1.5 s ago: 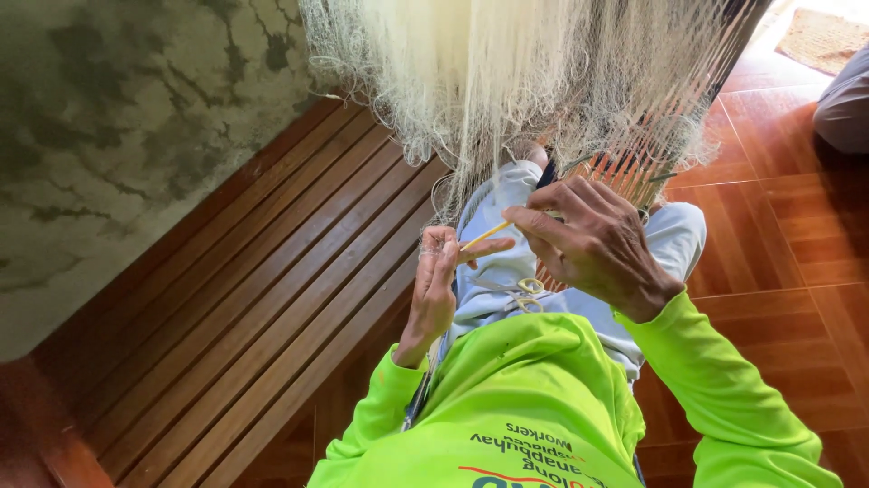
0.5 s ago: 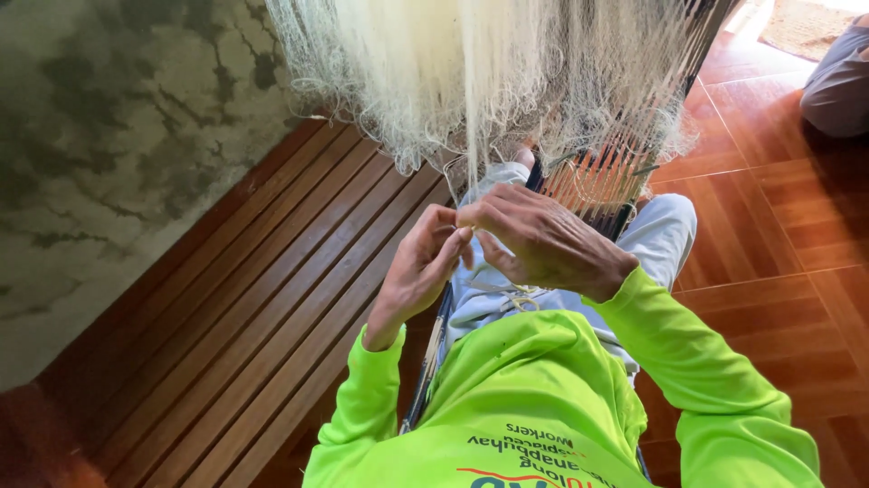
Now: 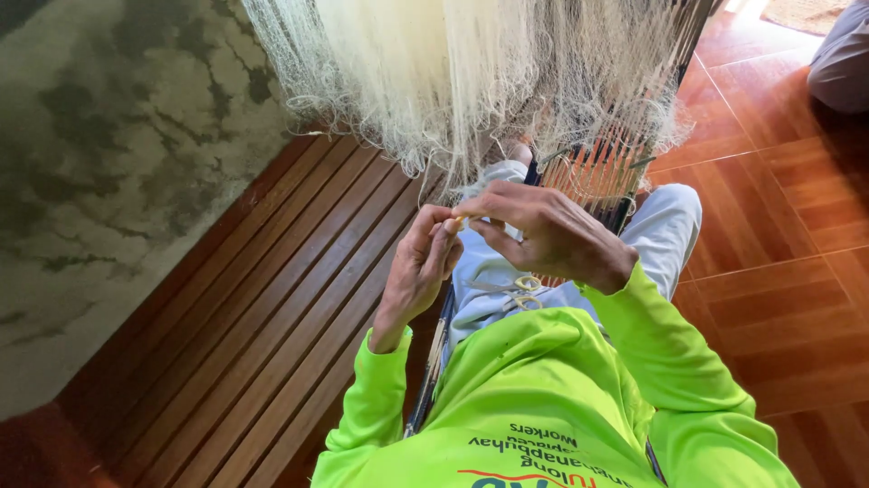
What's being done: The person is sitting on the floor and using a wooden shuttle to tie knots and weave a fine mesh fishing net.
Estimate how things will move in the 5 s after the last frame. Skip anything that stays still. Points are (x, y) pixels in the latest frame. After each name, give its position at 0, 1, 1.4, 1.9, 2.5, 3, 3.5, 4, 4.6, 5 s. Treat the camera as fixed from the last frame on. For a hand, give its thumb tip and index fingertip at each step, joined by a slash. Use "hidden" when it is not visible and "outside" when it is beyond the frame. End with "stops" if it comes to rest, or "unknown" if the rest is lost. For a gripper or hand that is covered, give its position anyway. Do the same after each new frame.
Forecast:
wooden netting shuttle: (458, 221) (451, 217) (462, 223) (468, 243) (457, 254) (452, 276) (444, 277) stops
white fine mesh fishing net: (455, 79) (457, 91) (458, 90) (466, 92) (467, 93) (472, 98) (467, 105) (466, 103) (465, 108) (472, 110)
left hand: (449, 224)/(464, 223) (436, 228)/(450, 223) (450, 233)/(461, 229) (459, 250)/(473, 228) (463, 254)/(472, 241) (471, 246)/(477, 244) (453, 237)/(462, 235) stops
right hand: (476, 227)/(459, 215) (456, 234)/(458, 223) (503, 236)/(497, 233) (507, 249)/(498, 246) (485, 256)/(480, 256) (488, 272)/(486, 268) (517, 282)/(509, 281) (540, 264)/(532, 265) (541, 275)/(534, 271) (509, 315)/(501, 311)

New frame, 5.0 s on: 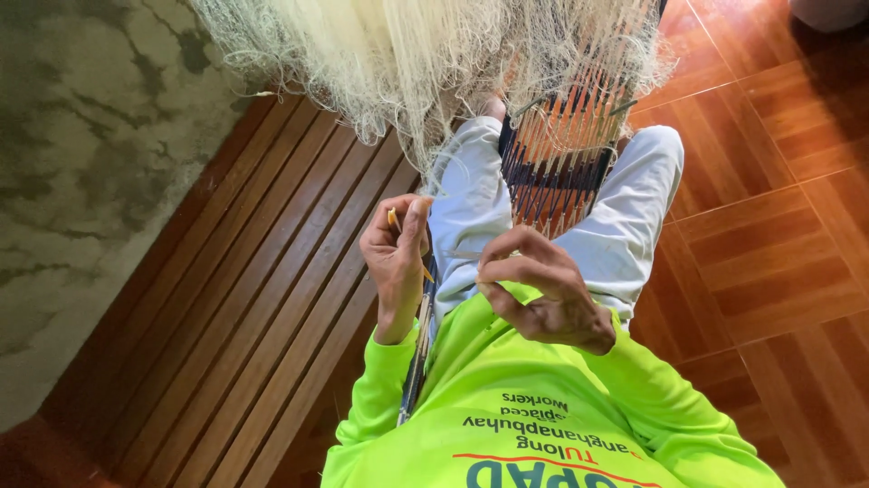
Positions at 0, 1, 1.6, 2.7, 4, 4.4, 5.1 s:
wooden netting shuttle: (410, 247) (427, 263) (394, 262) (424, 258) (406, 263) (412, 247) (403, 260)
white fine mesh fishing net: (424, 61) (427, 54) (420, 62) (435, 67) (428, 41) (431, 57) (439, 72)
left hand: (418, 204)/(427, 201) (453, 252)/(456, 241) (425, 243)/(434, 241) (439, 239)/(443, 235) (429, 234)/(435, 237) (440, 239)/(444, 245) (427, 242)/(436, 244)
right hand: (484, 288)/(476, 285) (459, 251)/(450, 249) (443, 220)/(432, 231) (457, 233)/(464, 230) (451, 234)/(422, 218) (449, 230)/(440, 226) (456, 223)/(452, 220)

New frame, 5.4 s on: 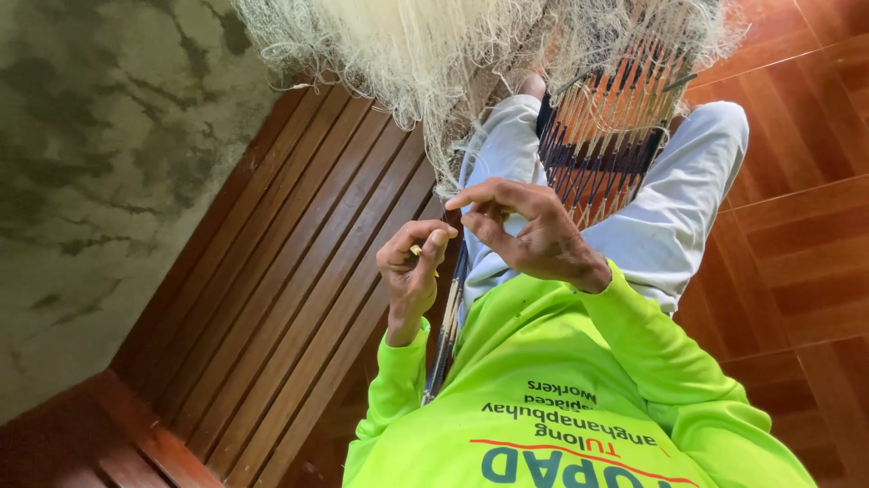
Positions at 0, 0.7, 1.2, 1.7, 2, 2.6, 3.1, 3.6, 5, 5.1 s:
wooden netting shuttle: (417, 251) (431, 249) (421, 249) (429, 254) (429, 256) (429, 252) (438, 255) (439, 251) (404, 272) (406, 266)
left hand: (441, 230)/(453, 232) (459, 234)/(468, 239) (443, 234)/(458, 239) (453, 234)/(457, 240) (453, 228)/(459, 230) (448, 231)/(456, 227) (459, 232)/(464, 231) (457, 225)/(463, 225) (411, 239)/(423, 227) (409, 238)/(423, 224)
right hand: (467, 216)/(457, 202) (466, 228)/(459, 221) (472, 222)/(460, 214) (462, 228)/(449, 219) (467, 216)/(466, 220) (479, 219)/(469, 207) (471, 225)/(470, 226) (466, 221)/(473, 227) (497, 175)/(495, 180) (492, 184)/(490, 191)

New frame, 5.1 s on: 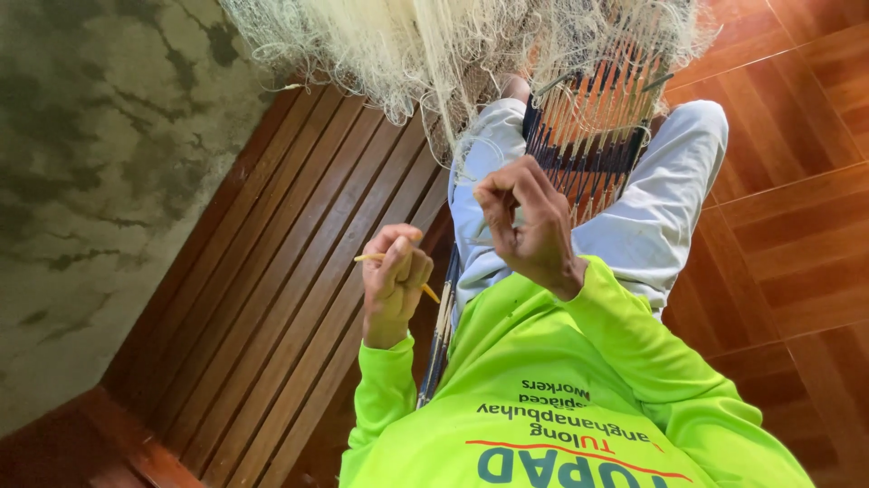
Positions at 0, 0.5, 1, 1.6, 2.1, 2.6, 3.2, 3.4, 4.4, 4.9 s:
wooden netting shuttle: (401, 271) (404, 253) (423, 273) (442, 260) (403, 249) (389, 253) stops
white fine mesh fishing net: (452, 54) (449, 43) (443, 31) (445, 18) (443, 8) (437, 27) (422, 44) (426, 41) (428, 49) (434, 47)
left hand: (403, 243)/(417, 229) (419, 216)/(430, 214) (387, 246)/(442, 202) (439, 216)/(457, 205) (470, 213)/(478, 202) (419, 208)/(426, 203) (412, 207)/(416, 204) (420, 207)/(421, 204) (415, 212)/(425, 214) (431, 212)/(436, 210)
right hand: (483, 188)/(481, 194) (481, 197)/(481, 198) (492, 183)/(494, 183) (483, 202)/(483, 201) (483, 209)/(480, 208) (449, 207)/(414, 173) (423, 201)/(418, 201) (427, 198)/(425, 194) (432, 203)/(425, 188) (445, 203)/(439, 205)

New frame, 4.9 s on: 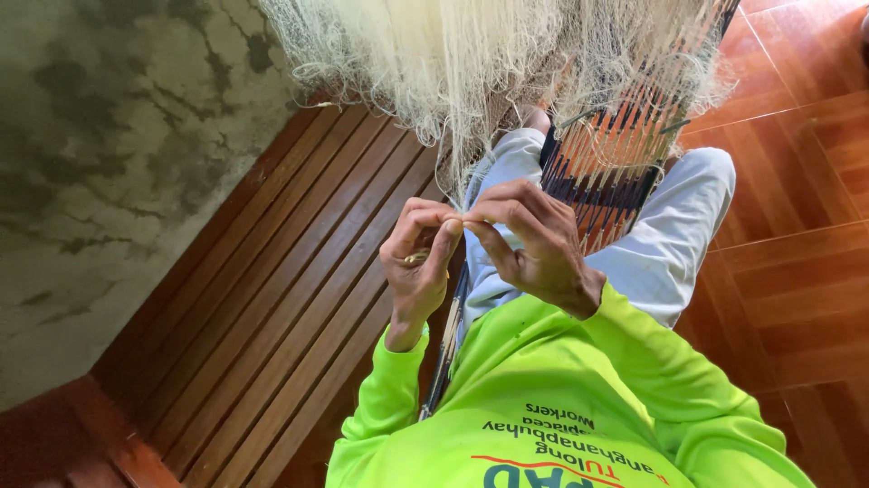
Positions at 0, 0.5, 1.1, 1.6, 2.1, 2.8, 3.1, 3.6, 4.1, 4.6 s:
wooden netting shuttle: (414, 258) (419, 275) (455, 267) (481, 290) (512, 312) (504, 229) (570, 198) (600, 211) (567, 215) (586, 196)
white fine mesh fishing net: (475, 68) (477, 52) (466, 52) (476, 49) (469, 35) (473, 40) (476, 41) (489, 45) stops
left hand: (456, 223)/(461, 222) (463, 240)/(469, 234) (439, 231)/(448, 237) (396, 228)/(478, 198) (436, 173)/(460, 163) (429, 212)/(444, 213) (409, 204)/(425, 207) (440, 208)/(455, 212) (417, 207)/(436, 220) (403, 219)/(431, 239)
right hand: (474, 216)/(469, 217) (493, 197)/(493, 198) (477, 288)/(470, 246) (499, 291)/(488, 291) (492, 298)/(497, 286) (508, 194)/(464, 213) (542, 192)/(527, 188) (565, 203)/(550, 200) (572, 218)/(519, 202) (561, 184)/(537, 187)

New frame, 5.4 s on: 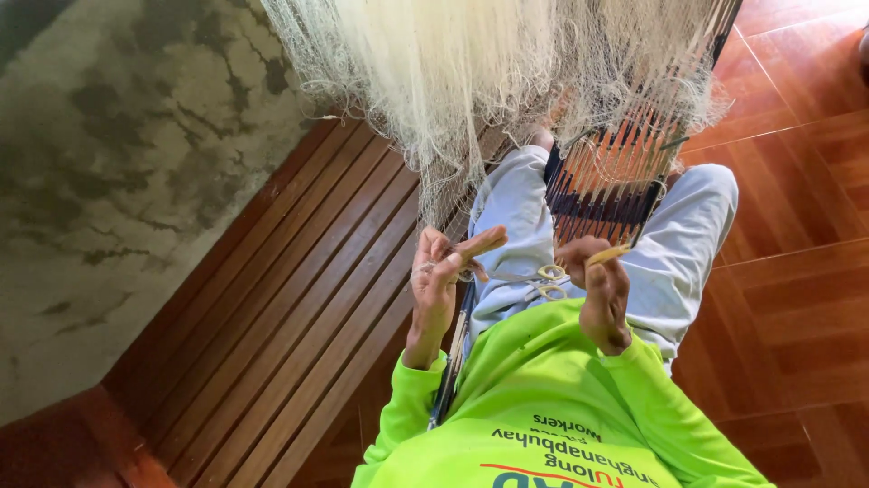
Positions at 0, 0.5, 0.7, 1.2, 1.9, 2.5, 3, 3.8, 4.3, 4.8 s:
wooden netting shuttle: (600, 258) (549, 295) (537, 318) (589, 281) (582, 252) (586, 256) (580, 255) (566, 264) (562, 263) (553, 269)
white fine mesh fishing net: (475, 81) (471, 78) (468, 78) (477, 102) (487, 90) (485, 91) (487, 95) (481, 102) stops
left hand: (450, 249)/(437, 251) (477, 252)/(438, 248) (468, 243)/(435, 246) (450, 238)/(419, 248) (444, 238)/(416, 250) (438, 246)/(413, 258) (442, 258)/(415, 270) (437, 251)/(415, 264) (437, 257)/(414, 269) (439, 247)/(417, 267)
right hand: (598, 261)/(558, 253) (554, 293)/(525, 271) (537, 302)/(522, 289) (585, 285)/(573, 263) (611, 274)/(590, 244) (599, 271)/(584, 246) (585, 274)/(582, 247) (575, 276)/(566, 262) (570, 271)/(555, 277) (561, 274)/(541, 273)

